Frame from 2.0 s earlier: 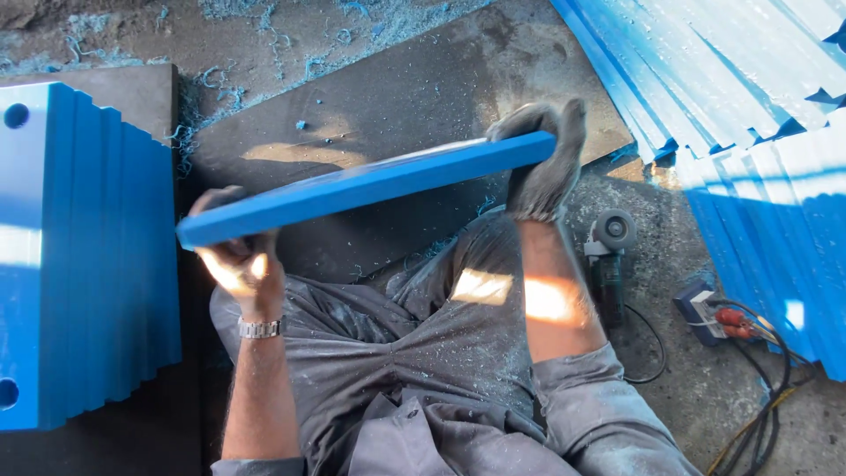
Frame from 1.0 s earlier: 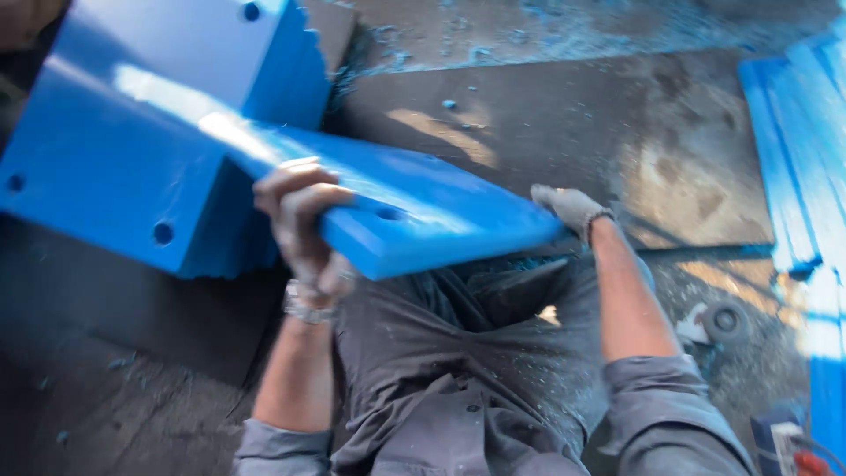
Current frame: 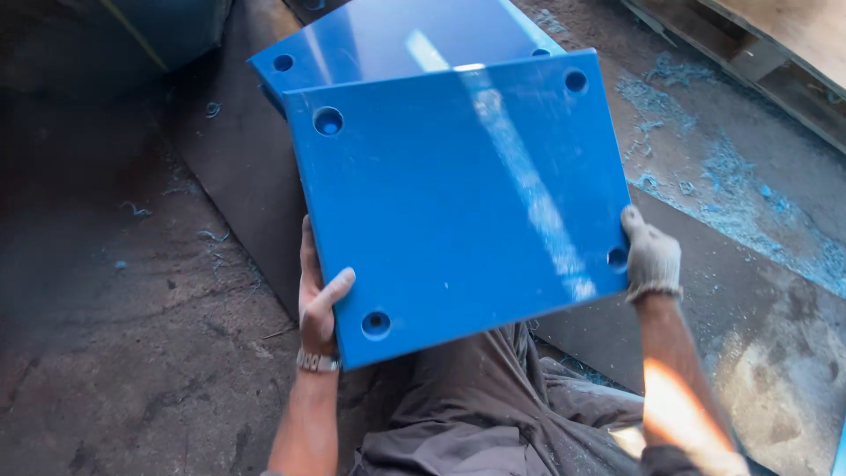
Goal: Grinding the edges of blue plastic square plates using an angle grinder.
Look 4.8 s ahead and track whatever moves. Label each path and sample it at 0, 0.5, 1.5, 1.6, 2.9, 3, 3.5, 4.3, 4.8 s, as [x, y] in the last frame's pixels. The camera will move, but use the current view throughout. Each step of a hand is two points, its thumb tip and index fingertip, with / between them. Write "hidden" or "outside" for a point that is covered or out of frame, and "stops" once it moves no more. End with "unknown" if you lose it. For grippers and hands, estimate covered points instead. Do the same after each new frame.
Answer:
blue plastic square plate: [460, 205] [424, 145] [408, 85] [405, 82] hidden hidden hidden hidden [606, 223]
left hand: [352, 278]/[312, 217] [327, 217]/[294, 188] [328, 139]/[291, 126] [326, 139]/[289, 125] outside outside outside outside [713, 372]/[719, 354]
right hand: [628, 217]/[620, 228] [598, 112]/[588, 127] [560, 53]/[581, 74] [558, 54]/[587, 65] outside outside outside outside outside

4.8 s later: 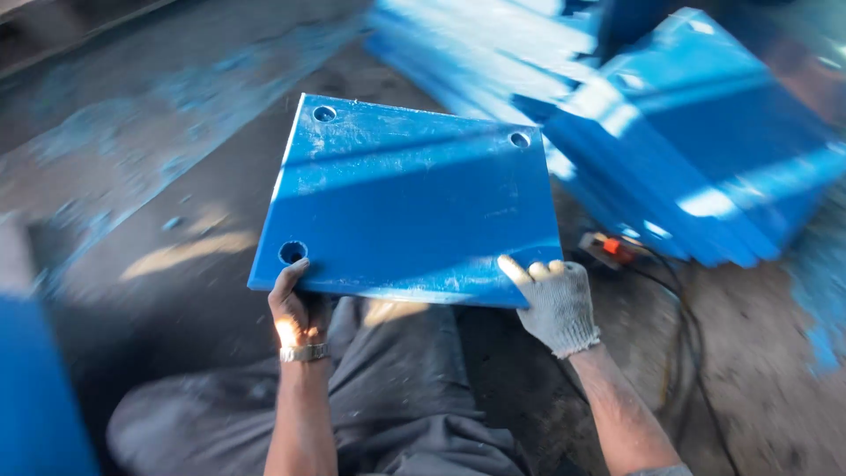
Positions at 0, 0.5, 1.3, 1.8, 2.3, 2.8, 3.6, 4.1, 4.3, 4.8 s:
blue plastic square plate: [412, 201] [282, 267] [272, 221] [266, 197] [271, 199] [270, 204] [287, 220] [287, 220] [285, 219] [279, 220]
angle grinder: [506, 248] [506, 248] [497, 242] [491, 239] [498, 235] [461, 220] [460, 191] [401, 216] [397, 213] [365, 231]
left hand: [306, 264]/[299, 244] [214, 344]/[212, 337] [297, 223]/[266, 193] [290, 202]/[253, 194] [297, 204]/[258, 196] [296, 209]/[260, 202] [302, 228]/[275, 218] [302, 229]/[275, 216] [301, 226]/[274, 216] [298, 226]/[268, 215]
right hand: [518, 301]/[502, 258] [400, 252]/[364, 237] [370, 179]/[356, 134] [475, 264]/[503, 248] [488, 260]/[513, 250] [475, 233]/[449, 220] [458, 205]/[454, 195] [403, 238]/[403, 221] [398, 239]/[398, 225] [371, 254]/[373, 233]

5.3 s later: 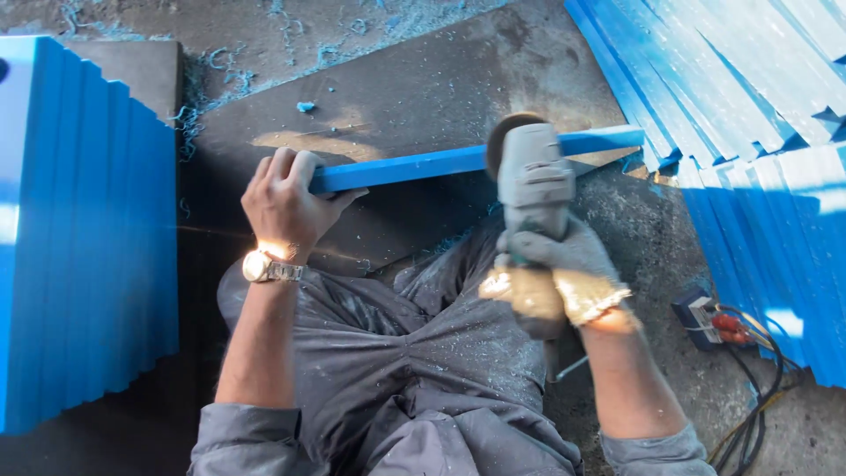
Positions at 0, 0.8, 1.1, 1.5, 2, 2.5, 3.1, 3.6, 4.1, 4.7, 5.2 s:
blue plastic square plate: [449, 163] [463, 155] [463, 159] [468, 162] [483, 172] [474, 174] [467, 173] [463, 180] [461, 143] [430, 105] [489, 76]
angle grinder: [535, 222] [435, 243] [444, 236] [468, 236] [315, 305] [401, 282] [504, 261] [633, 253] [647, 294] [665, 316] [645, 286]
left hand: [360, 188]/[317, 171] [351, 184]/[314, 162] [348, 187]/[312, 168] [354, 191]/[315, 167] [339, 200]/[320, 176] [345, 199]/[318, 175] [355, 202]/[320, 176] [345, 210]/[316, 184] [498, 151]/[505, 99] [566, 55]/[567, 6] [376, 85]/[353, 41]
right hand: [521, 240]/[517, 219] [424, 273]/[423, 254] [428, 260]/[428, 246] [453, 254]/[447, 236] [299, 323]/[301, 295] [388, 290]/[384, 268] [564, 255]/[542, 249] [640, 242]/[607, 233] [643, 289]/[630, 275] [662, 318]/[644, 291] [652, 284]/[621, 267]

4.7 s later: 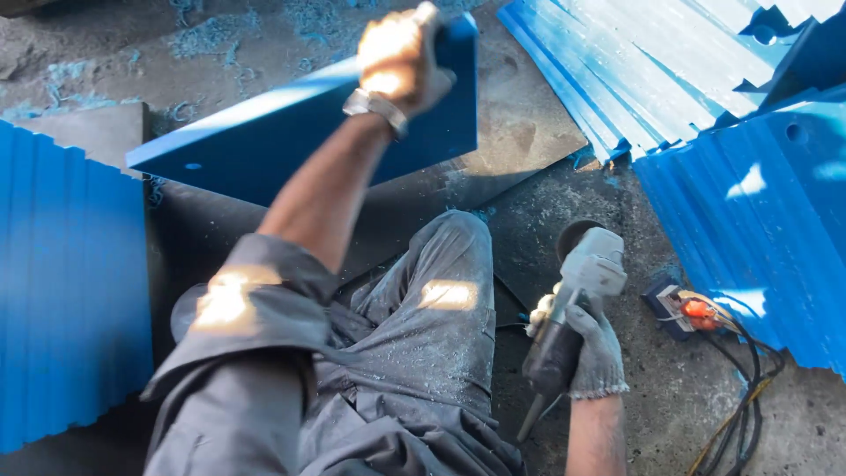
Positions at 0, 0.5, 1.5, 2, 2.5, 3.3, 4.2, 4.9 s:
blue plastic square plate: [324, 132] [346, 101] [338, 195] [335, 196] [332, 201] [332, 202] [324, 202] [322, 203]
angle grinder: [575, 307] [552, 279] [533, 229] [510, 234] [454, 250] [467, 255] [371, 283] [367, 284]
left hand: [444, 69]/[430, 26] [240, 125]/[205, 91] [263, 258]/[224, 233] [259, 262]/[222, 236] [263, 264]/[224, 235] stops
right hand: [566, 309]/[558, 284] [554, 276]/[532, 262] [527, 247]/[519, 218] [510, 245]/[506, 215] [442, 283]/[448, 256] [453, 289]/[455, 262] [356, 321]/[364, 278] [352, 323]/[360, 279]

